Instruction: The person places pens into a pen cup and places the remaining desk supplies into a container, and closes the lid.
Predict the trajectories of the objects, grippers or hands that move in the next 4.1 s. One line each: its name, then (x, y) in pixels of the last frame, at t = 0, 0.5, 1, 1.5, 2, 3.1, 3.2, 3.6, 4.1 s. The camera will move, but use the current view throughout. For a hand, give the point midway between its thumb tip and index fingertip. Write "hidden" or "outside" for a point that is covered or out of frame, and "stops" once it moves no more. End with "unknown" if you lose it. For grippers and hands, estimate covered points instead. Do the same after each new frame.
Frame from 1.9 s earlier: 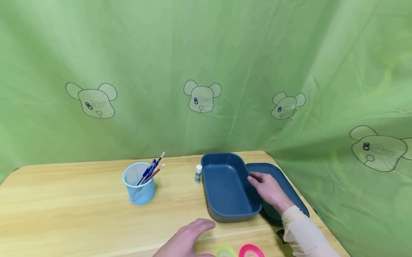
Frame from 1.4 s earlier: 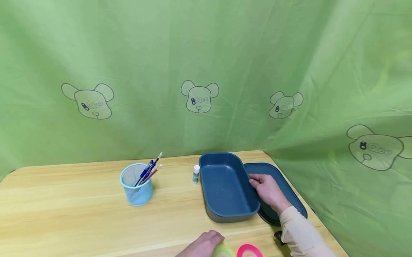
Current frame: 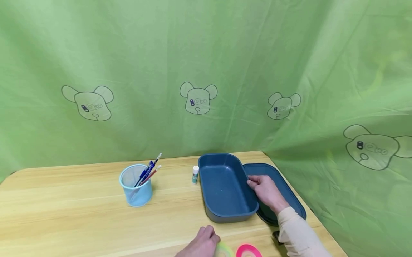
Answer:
yellow-green tape roll: (223, 251) (220, 242) (213, 218) (217, 197) (222, 191) (235, 193) (236, 195) (234, 197) (232, 197)
left hand: (232, 251) (230, 241) (223, 220) (226, 197) (231, 190) (242, 192) (242, 190) (242, 184) (242, 179)

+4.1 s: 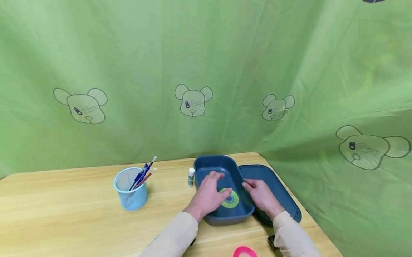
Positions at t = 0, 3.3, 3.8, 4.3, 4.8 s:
pink tape roll: (245, 253) (251, 252) (249, 251) (238, 231) (224, 196)
left hand: (238, 180) (254, 252) (254, 249) (246, 232) (233, 196)

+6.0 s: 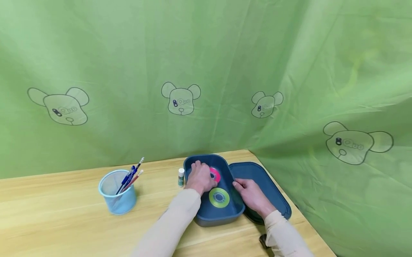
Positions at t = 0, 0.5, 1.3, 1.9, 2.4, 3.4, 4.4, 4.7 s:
left hand: (221, 174) (220, 170) (223, 165) (202, 164) (188, 170) (192, 178) (192, 179) (191, 175)

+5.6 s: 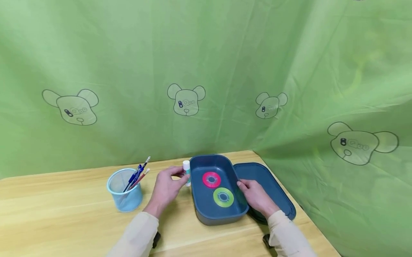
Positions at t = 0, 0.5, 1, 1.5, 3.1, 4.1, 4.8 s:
white and teal glue stick: (187, 173) (204, 177) (207, 185) (206, 185) (200, 197) stops
left hand: (199, 171) (215, 174) (217, 183) (216, 184) (203, 183) stops

